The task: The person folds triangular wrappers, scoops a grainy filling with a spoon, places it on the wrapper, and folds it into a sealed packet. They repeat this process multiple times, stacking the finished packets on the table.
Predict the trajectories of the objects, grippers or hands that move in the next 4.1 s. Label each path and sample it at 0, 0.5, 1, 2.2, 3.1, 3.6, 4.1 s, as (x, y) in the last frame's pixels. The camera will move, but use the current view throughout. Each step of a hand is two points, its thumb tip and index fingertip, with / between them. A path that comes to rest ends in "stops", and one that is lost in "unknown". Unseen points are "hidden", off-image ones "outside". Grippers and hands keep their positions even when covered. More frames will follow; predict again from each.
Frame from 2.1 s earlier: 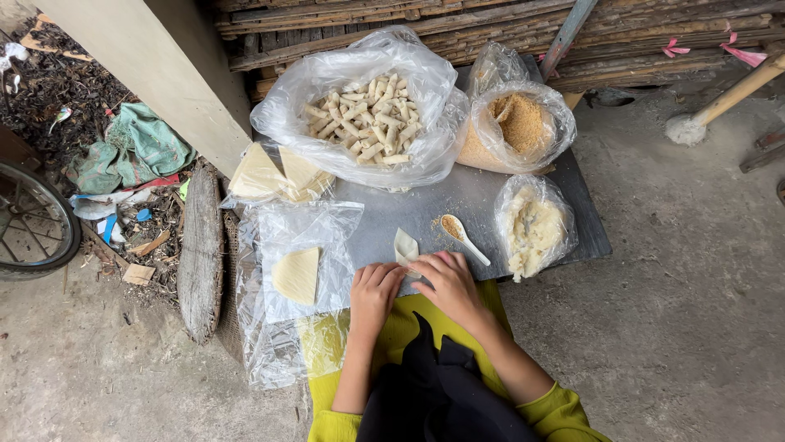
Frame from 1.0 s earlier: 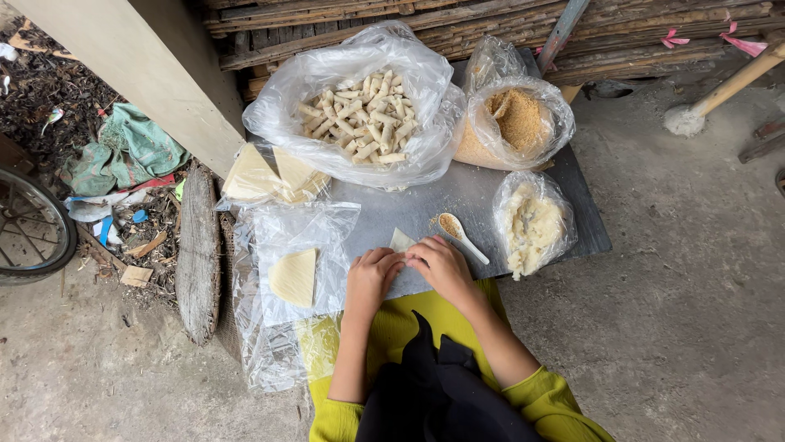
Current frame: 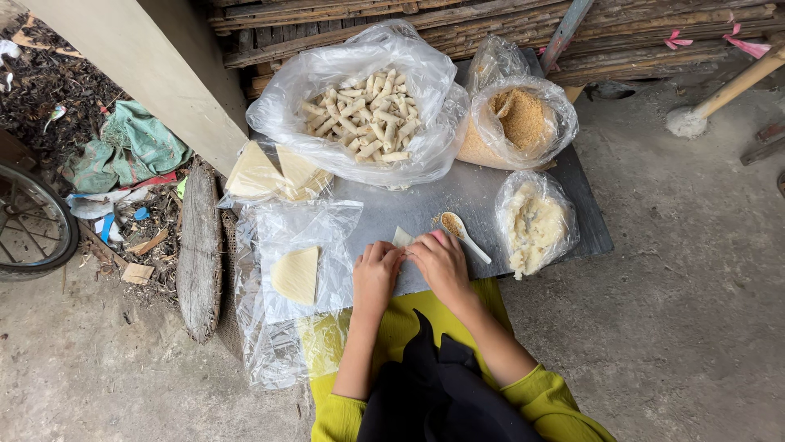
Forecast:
left hand: (403, 257)/(401, 249) (401, 254)/(399, 245) (401, 260)/(397, 252) (397, 259)/(396, 241) (284, 292)/(276, 275) (298, 270)/(287, 263) (269, 267)/(264, 269)
right hand: (409, 257)/(410, 249) (408, 252)/(408, 243) (407, 257)/(408, 252) (405, 241)/(403, 233) (391, 162)/(394, 125) (470, 246)/(478, 229) (469, 227)/(482, 206)

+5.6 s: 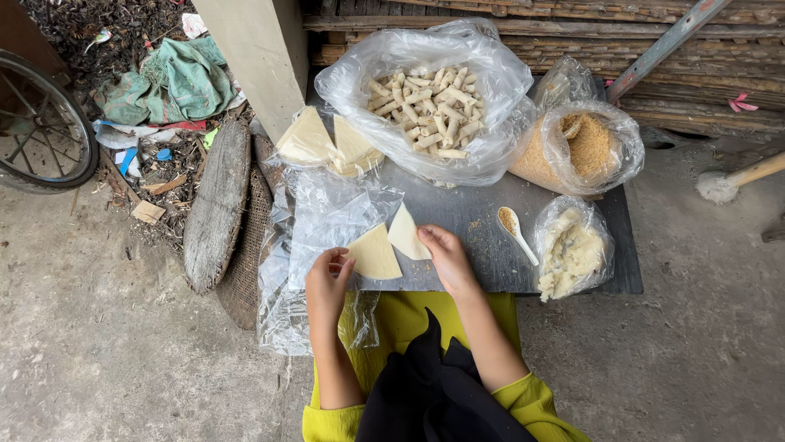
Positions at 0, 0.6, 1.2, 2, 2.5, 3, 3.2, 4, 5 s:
triangular wrapper: (406, 233) (439, 211) (440, 218) (451, 210) stops
triangular wrapper: hidden hidden hidden hidden (473, 210) (533, 212) (522, 208) (458, 227) (455, 229)
left hand: (351, 261)/(346, 255) (359, 268)/(359, 262) (359, 268)/(358, 261) (358, 267)/(356, 260) (411, 259)/(418, 242) (435, 239)/(434, 233) (437, 238)/(434, 234) (368, 272)/(361, 247) (374, 262)/(371, 247)
right hand: (421, 231)/(412, 232) (441, 227)/(440, 222) (437, 241)/(440, 236) (449, 229)/(452, 225) (475, 216)/(475, 213) (521, 222)/(521, 217) (513, 222)/(513, 218) (438, 247)/(443, 244) (377, 270)/(380, 251)

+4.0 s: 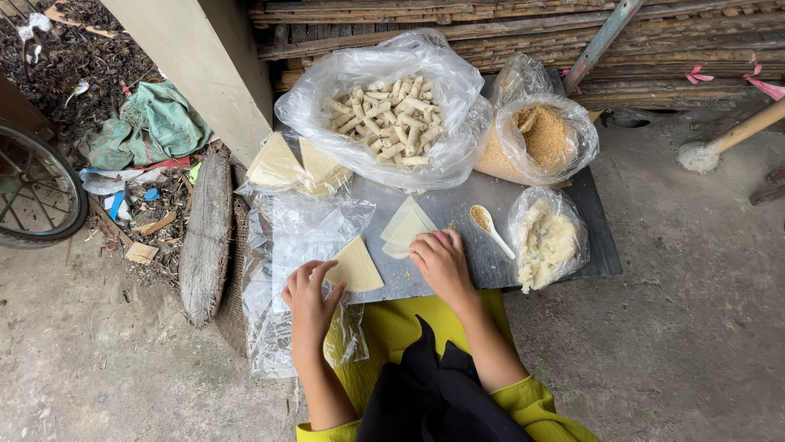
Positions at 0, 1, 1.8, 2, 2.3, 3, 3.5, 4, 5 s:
triangular wrapper: (404, 236) (379, 238) stops
triangular wrapper: hidden hidden (346, 266) (347, 268) (351, 266) (390, 244) (382, 249) (391, 250) (398, 246)
right hand: (410, 253)/(414, 250) (352, 284)/(353, 265) (366, 269)/(365, 261) (366, 270)/(364, 263) (371, 269)/(370, 262) (402, 253)/(403, 249) (398, 272)/(400, 243) (412, 268)/(415, 262) (358, 274)/(360, 266)

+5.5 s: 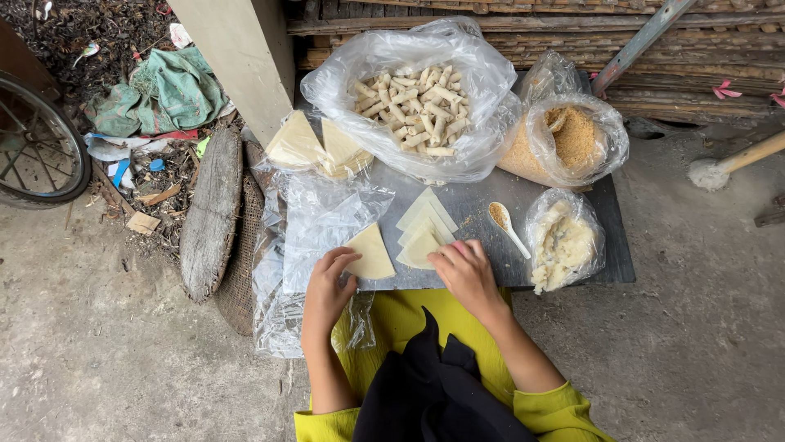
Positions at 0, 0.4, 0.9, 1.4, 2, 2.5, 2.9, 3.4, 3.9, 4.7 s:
triangular wrapper: (420, 250) (425, 256) (443, 268) stops
triangular wrapper: hidden hidden hidden hidden (362, 243) (426, 229) (444, 233) (482, 220) (483, 263) (475, 258)
left hand: (351, 278)/(355, 256) (352, 276)/(353, 264) (351, 271)/(352, 253) (346, 267)/(345, 251) (349, 267)/(342, 248) (364, 266)/(359, 246) (410, 259)/(410, 246) (410, 255)/(410, 247) stops
right hand: (436, 265)/(433, 256) (436, 285)/(435, 274) (406, 281)/(404, 267) (361, 279)/(363, 268) (373, 258)/(373, 256) (433, 225)/(430, 221) (449, 224)/(444, 223) (507, 209)/(497, 209) (496, 260)/(491, 254) (486, 258)/(481, 252)

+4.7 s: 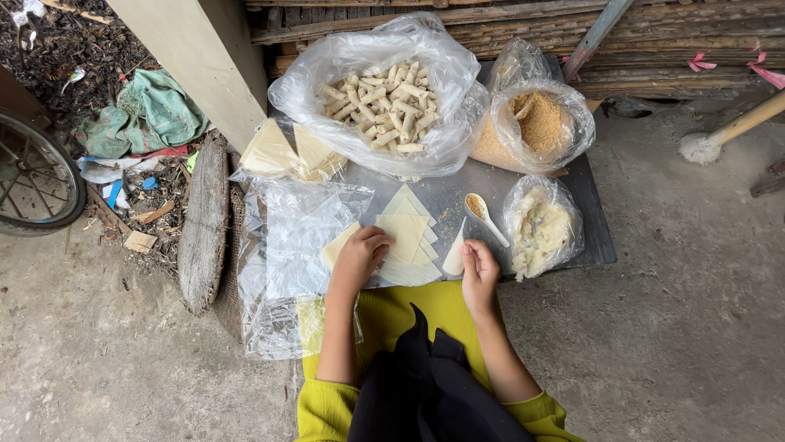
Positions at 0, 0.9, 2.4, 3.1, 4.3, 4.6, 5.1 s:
triangular wrapper: (456, 250) (454, 251) (408, 271) stops
triangular wrapper: (401, 235) (402, 236) (348, 247) stops
left hand: (386, 249)/(389, 242) (381, 223)/(379, 218) (384, 306)/(394, 282) (390, 308)/(399, 290) (413, 274)/(383, 245) stops
right hand: (466, 249)/(462, 245) (463, 249)/(457, 247) (433, 305)/(433, 285) (531, 296)/(518, 269) (450, 257)/(416, 241) (433, 266)/(405, 248) (444, 255)/(405, 238)

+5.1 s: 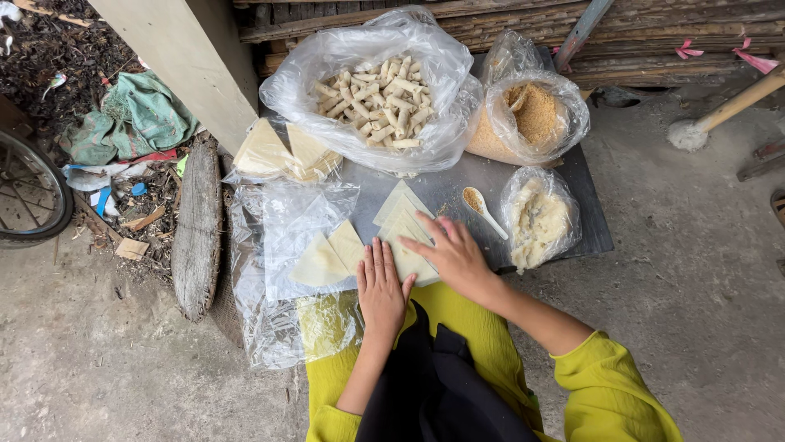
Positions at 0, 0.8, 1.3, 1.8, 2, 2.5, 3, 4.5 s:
left hand: (415, 272)/(382, 243) (414, 271)/(380, 243) (414, 271)/(381, 242) (409, 264)/(382, 239) (401, 254)/(383, 227) (399, 256)/(384, 230) (400, 256)/(383, 229) (392, 242)/(381, 222)
right hand: (442, 250)/(404, 235) (433, 245)/(398, 225) (429, 246)/(395, 228) (434, 236)/(401, 211) (423, 234)/(396, 209) (439, 223)/(405, 195) (432, 217)/(407, 188) (436, 205)/(403, 195)

